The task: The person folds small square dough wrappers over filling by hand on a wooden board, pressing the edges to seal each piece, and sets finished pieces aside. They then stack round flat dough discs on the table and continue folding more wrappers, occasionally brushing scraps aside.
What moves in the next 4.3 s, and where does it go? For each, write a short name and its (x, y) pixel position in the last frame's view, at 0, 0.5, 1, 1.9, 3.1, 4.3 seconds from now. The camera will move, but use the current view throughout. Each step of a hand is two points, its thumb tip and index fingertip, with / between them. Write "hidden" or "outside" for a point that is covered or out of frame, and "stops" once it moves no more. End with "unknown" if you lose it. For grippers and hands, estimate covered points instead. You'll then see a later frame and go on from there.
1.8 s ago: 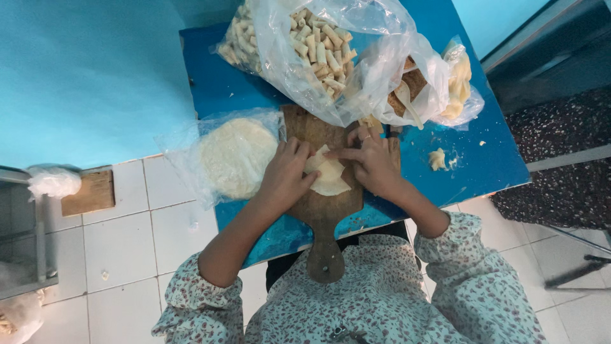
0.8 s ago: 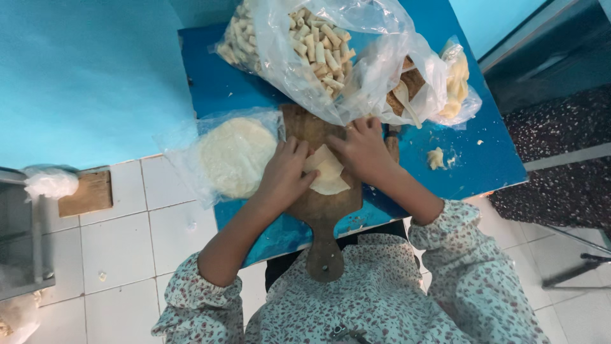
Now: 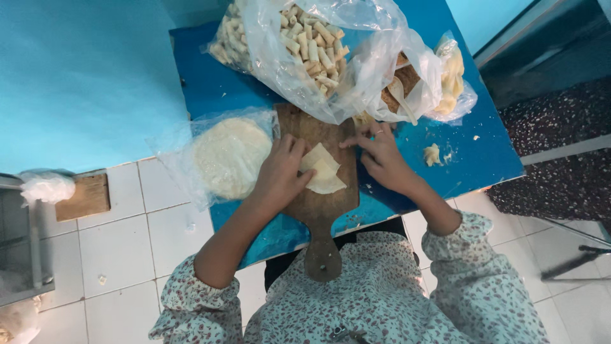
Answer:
white plastic spoon: (400, 97) (400, 97) (400, 97) (400, 97) (402, 93) (331, 183)
left hand: (312, 175)/(306, 151) (313, 175)/(305, 150) (313, 175)/(306, 151) (312, 167)/(307, 150) (312, 167)/(304, 155) (311, 179)/(306, 166)
right hand: (367, 157)/(344, 145) (356, 151)/(357, 137) (384, 157)/(359, 133) (401, 103)/(416, 92) (415, 92)/(425, 78) (356, 198)/(359, 194)

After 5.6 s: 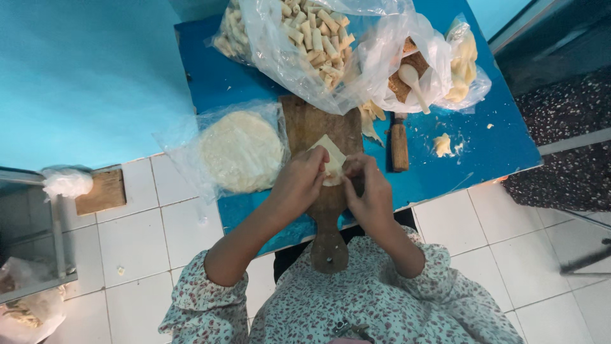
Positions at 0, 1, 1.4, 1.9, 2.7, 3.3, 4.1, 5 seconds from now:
left hand: (324, 174)/(323, 161) (323, 172)/(323, 158) (322, 171)/(322, 159) (325, 180)/(325, 175) (319, 172)/(319, 170) (318, 176)/(321, 171) (319, 171)/(320, 160) (318, 164)/(322, 132)
right hand: (343, 179)/(352, 158) (334, 178)/(342, 165) (337, 188)/(343, 169) (336, 177)/(343, 163) (334, 178)/(337, 162) (335, 172)/(337, 150) (336, 169)/(334, 154) (336, 159)/(332, 142)

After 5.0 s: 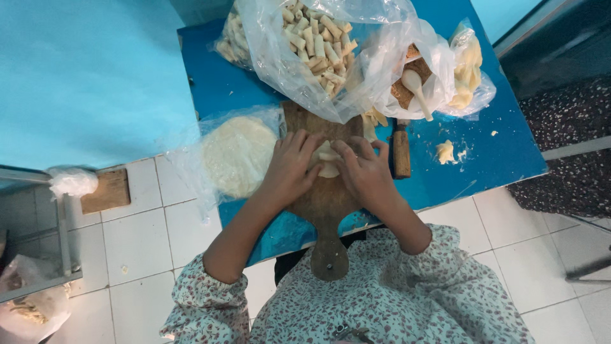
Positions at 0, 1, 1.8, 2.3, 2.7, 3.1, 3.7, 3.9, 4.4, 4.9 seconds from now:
small dough wrapper: (327, 153) (358, 111) hidden hidden hidden hidden hidden hidden hidden hidden
small dough wrapper: (328, 171) (327, 158) (329, 159) stops
white plastic spoon: (416, 90) hidden (414, 85) (418, 75) (416, 85) (423, 90) (340, 163) (337, 167) (408, 88) (408, 88)
left hand: (320, 168)/(323, 137) (333, 167)/(324, 135) (321, 163)/(305, 150) (321, 165)/(307, 153) (321, 167)/(308, 153) (317, 170)/(305, 155) (314, 161)/(307, 150) (314, 161)/(309, 148) (319, 165)/(319, 150) (323, 168)/(323, 152)
right hand: (338, 163)/(334, 147) (370, 126)/(384, 77) (423, 106)/(434, 84) (422, 90)/(427, 74) (428, 87)/(433, 71) (451, 90)/(461, 77) (369, 166)/(375, 157) (367, 182)/(361, 175) (434, 127)/(452, 119) (351, 169)/(347, 154)

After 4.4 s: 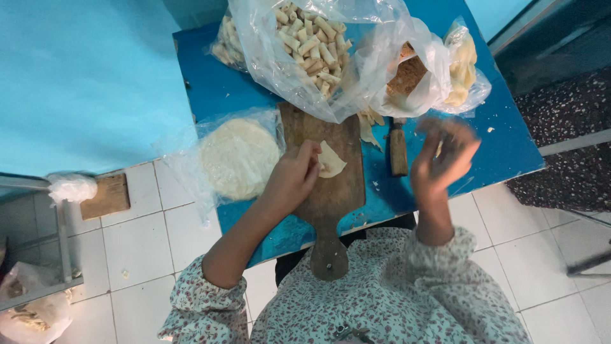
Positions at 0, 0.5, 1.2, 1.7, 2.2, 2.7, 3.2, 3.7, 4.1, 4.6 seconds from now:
small dough wrapper: (329, 161) (330, 160) (326, 156) (327, 158) (326, 155) (325, 155) (326, 152) (324, 150) (325, 150) (321, 137)
left hand: (317, 166)/(317, 150) (321, 168)/(321, 152) (322, 163)/(320, 143) (321, 164)/(321, 157) (320, 168)/(323, 163) (317, 164)/(320, 159) (317, 163)/(321, 159) (316, 162)/(317, 154) (314, 158)/(315, 154) (306, 145)/(310, 128)
right hand: (431, 124)/(448, 116) (350, 169)/(345, 154) (330, 165)/(328, 148) (337, 178)/(333, 162) (335, 164)/(343, 147) (334, 170)/(334, 153) (333, 160)/(338, 140) (333, 158)/(335, 151) (333, 171)/(327, 157) (325, 145)/(328, 130)

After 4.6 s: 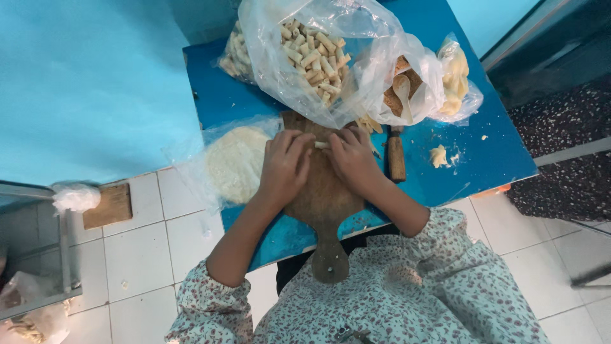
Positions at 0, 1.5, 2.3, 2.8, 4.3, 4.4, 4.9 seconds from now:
clear plastic bag of round dough sheets: (239, 164) (251, 174) (256, 167) (266, 159) (271, 168) stops
left hand: (308, 153)/(311, 136) (253, 225)/(249, 220) (224, 197)/(216, 184) (259, 164)/(251, 147) (265, 178)/(270, 182) (266, 177)/(269, 181) (272, 172)/(247, 166)
right hand: (326, 153)/(329, 139) (339, 268)/(322, 267) (252, 193)/(227, 170) (285, 153)/(267, 123) (277, 179)/(270, 141) (277, 174)/(273, 139) (276, 167)/(271, 139)

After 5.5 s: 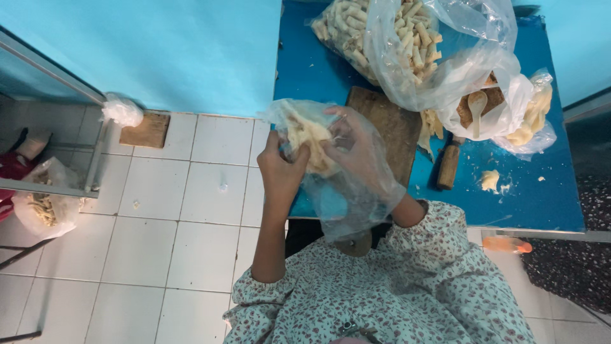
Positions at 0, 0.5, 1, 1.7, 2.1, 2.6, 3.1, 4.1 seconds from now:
clear plastic bag of round dough sheets: (311, 141) (313, 141) (330, 134) (322, 160) (299, 154) (267, 130) (301, 159) (296, 105)
stack of round dough sheets: hidden hidden hidden hidden (360, 220) (443, 244) (444, 225) (361, 180)
left hand: (307, 144)/(290, 141) (310, 151)/(294, 144) (316, 159)/(311, 143) (315, 156)/(285, 127) (270, 145)/(265, 124) (262, 142)/(252, 112) (312, 208)/(319, 165) (340, 194)/(354, 184)
right hand: (324, 147)/(327, 117) (329, 144)/(334, 106) (349, 125)/(356, 102) (344, 153)/(348, 126) (381, 213)/(366, 175) (489, 240)/(465, 198) (491, 223)/(468, 206) (363, 216)/(395, 172)

